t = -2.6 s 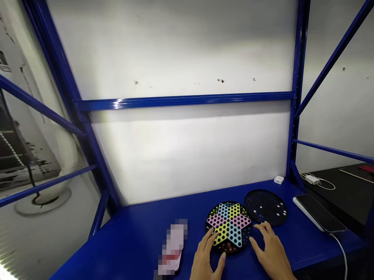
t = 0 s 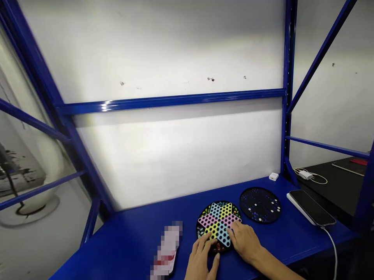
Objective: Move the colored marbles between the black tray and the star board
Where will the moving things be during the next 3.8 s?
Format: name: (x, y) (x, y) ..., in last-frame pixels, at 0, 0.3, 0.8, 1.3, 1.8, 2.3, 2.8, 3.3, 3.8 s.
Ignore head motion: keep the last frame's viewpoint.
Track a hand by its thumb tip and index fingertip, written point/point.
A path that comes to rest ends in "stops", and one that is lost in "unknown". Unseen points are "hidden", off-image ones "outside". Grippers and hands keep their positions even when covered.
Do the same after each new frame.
left hand: (215, 254)/(217, 242) (215, 254)/(217, 241) (215, 254)/(217, 242) (224, 262)/(226, 244) (229, 263)/(234, 257) (234, 258)/(238, 255) (254, 217)/(258, 215) (235, 221)/(231, 210) (215, 217)/(216, 210)
right hand: (229, 230)/(232, 234) (229, 230)/(232, 234) (241, 210)/(243, 222) (252, 208)/(252, 205) (236, 239)/(233, 239) (240, 227)/(237, 226) (263, 212)/(261, 212) (252, 221)/(250, 221) (253, 221)/(251, 220)

